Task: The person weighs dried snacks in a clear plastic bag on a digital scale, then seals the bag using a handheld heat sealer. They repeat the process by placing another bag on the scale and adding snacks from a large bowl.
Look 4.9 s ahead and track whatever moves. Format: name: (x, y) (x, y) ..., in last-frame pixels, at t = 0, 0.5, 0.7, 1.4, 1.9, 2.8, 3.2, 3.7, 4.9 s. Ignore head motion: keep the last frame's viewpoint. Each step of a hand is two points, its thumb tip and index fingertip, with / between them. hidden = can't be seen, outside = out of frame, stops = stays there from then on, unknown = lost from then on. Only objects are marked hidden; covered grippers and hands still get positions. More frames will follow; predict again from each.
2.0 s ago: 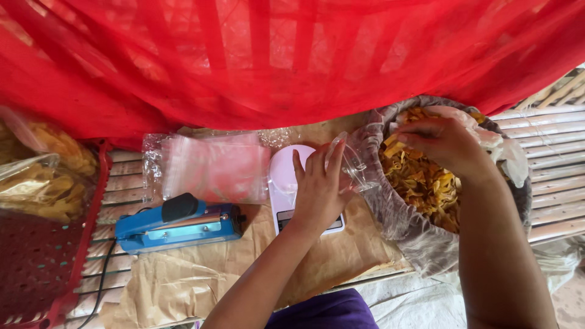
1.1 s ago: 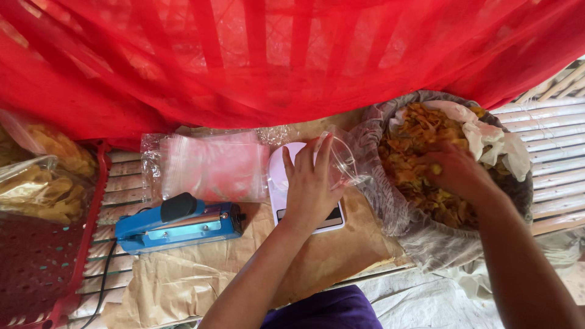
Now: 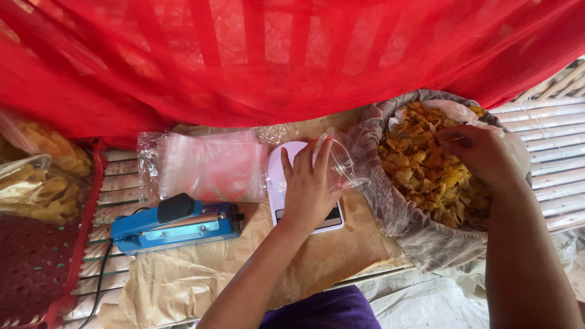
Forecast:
clear zip bag: (329, 166) (328, 166) (329, 171) (335, 166) (332, 167) (339, 170) (336, 167) (338, 165) (346, 174)
left hand: (343, 188)/(326, 137) (342, 188)/(327, 139) (346, 189)/(334, 140) (354, 187)/(337, 133) (351, 185)/(330, 134) (359, 190)/(346, 139) (353, 183)/(334, 132) (354, 186)/(336, 135) (360, 192)/(351, 142)
right hand: (442, 146)/(438, 136) (415, 162)/(410, 153) (413, 150)/(414, 141) (397, 143)/(396, 133) (436, 158)/(435, 145) (397, 149)/(392, 144) (461, 189)/(475, 185) (419, 183)/(447, 164) (413, 157)/(410, 142)

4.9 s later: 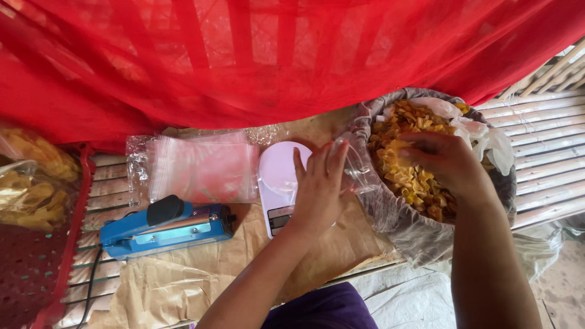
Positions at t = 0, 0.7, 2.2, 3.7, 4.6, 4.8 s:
clear zip bag: (336, 174) (315, 152) (304, 144) (306, 144) (318, 152) (318, 150)
small orange dried chip: hidden hidden hidden hidden (402, 134) (346, 131)
left hand: (352, 191)/(341, 142) (335, 170)/(311, 122) (328, 162)/(288, 114) (328, 161)/(290, 116) (335, 170)/(307, 125) (340, 167)/(303, 123)
right hand: (402, 154)/(399, 140) (398, 156)/(403, 149) (405, 170)/(401, 158) (407, 176)/(415, 158) (409, 139)/(414, 132) (355, 135)/(354, 130)

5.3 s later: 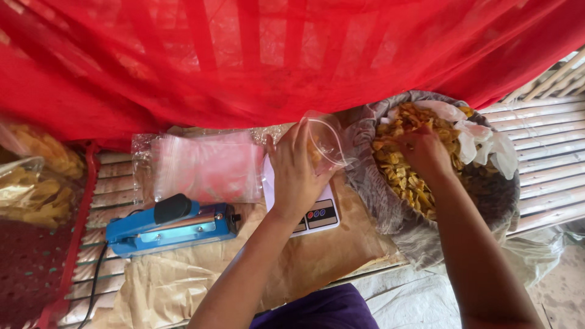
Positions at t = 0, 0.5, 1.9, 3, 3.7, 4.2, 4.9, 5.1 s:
clear zip bag: (316, 148) (317, 149) (312, 142) (317, 144) (338, 159) (324, 152) (333, 157) (333, 154)
orange dried chip: hidden hidden hidden hidden hidden hidden (394, 119) (346, 143)
left hand: (338, 167)/(302, 121) (338, 170)/(304, 122) (334, 160)/(292, 115) (336, 165)/(296, 117) (357, 178)/(326, 129) (345, 171)/(308, 123) (350, 175)/(320, 128) (352, 176)/(317, 127)
right hand: (398, 144)/(398, 138) (420, 125)/(413, 119) (429, 173)/(434, 163) (426, 199)/(433, 196) (393, 137)/(390, 127) (430, 163)/(425, 151) (407, 127)/(403, 116) (357, 132)/(352, 123)

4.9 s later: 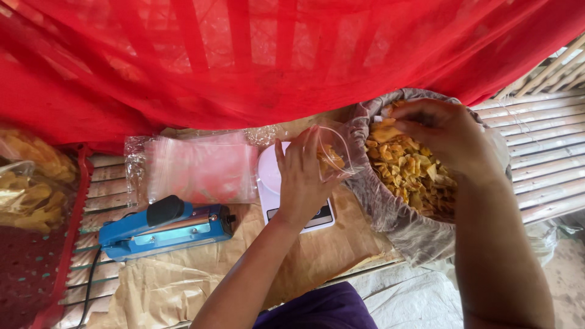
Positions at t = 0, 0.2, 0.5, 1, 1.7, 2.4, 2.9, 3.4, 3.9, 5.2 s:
clear zip bag: (328, 157) (328, 154) (306, 144) (297, 143) (327, 155) (317, 134) (319, 148) (319, 141) (294, 147) (305, 141)
orange dried chip: (388, 119) (341, 143) hidden hidden hidden hidden hidden hidden hidden hidden
left hand: (345, 175)/(314, 129) (347, 176)/(312, 127) (325, 163)/(279, 117) (322, 158)/(268, 115) (345, 172)/(303, 128) (280, 164)/(288, 161) (286, 167)/(291, 169) (281, 170)/(288, 169) (275, 151)/(271, 136) (276, 147)/(279, 141)
right hand: (401, 127)/(397, 116) (351, 132)/(346, 123) (424, 131)/(423, 121) (423, 171)/(432, 162) (343, 144)/(342, 131) (351, 131)/(352, 120) (341, 151)/(333, 138) (349, 131)/(342, 118) (319, 150)/(309, 144) (451, 139)/(454, 126)

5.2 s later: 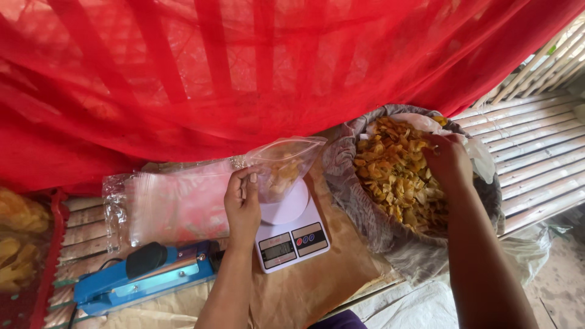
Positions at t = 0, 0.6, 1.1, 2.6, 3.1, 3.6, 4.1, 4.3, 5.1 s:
clear zip bag: (283, 168) (286, 170) (273, 173) (265, 182) (282, 178) stops
pinch of dried chips: hidden (366, 119) (267, 156) hidden hidden hidden hidden hidden hidden
left hand: (254, 177)/(257, 170) (258, 183)/(257, 176) (256, 186)/(255, 178) (299, 195)/(218, 166) (256, 183)/(248, 169) (253, 185)/(252, 178) stops
right hand: (424, 150)/(425, 137) (380, 118)/(378, 103) (276, 152)/(268, 139) (299, 181)/(292, 138) (428, 164)/(430, 153) (424, 164)/(423, 157) (413, 170)/(417, 160) (420, 161)/(420, 155) (336, 132)/(328, 125)

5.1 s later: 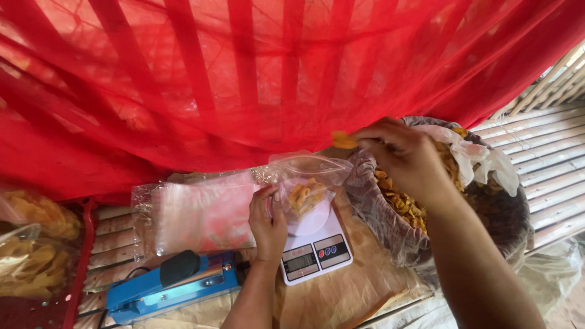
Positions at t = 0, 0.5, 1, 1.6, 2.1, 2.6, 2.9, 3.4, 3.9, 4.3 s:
orange dried chip: hidden hidden hidden (329, 153) (295, 184) stops
right hand: (365, 145)/(357, 138) (398, 160)/(392, 147) (454, 197)/(462, 185) (356, 157)/(344, 140) (450, 181)/(461, 183) (438, 195)/(463, 193) (435, 195)/(454, 190) (429, 180)/(428, 168) (440, 211)/(442, 198) (444, 217)/(443, 209)

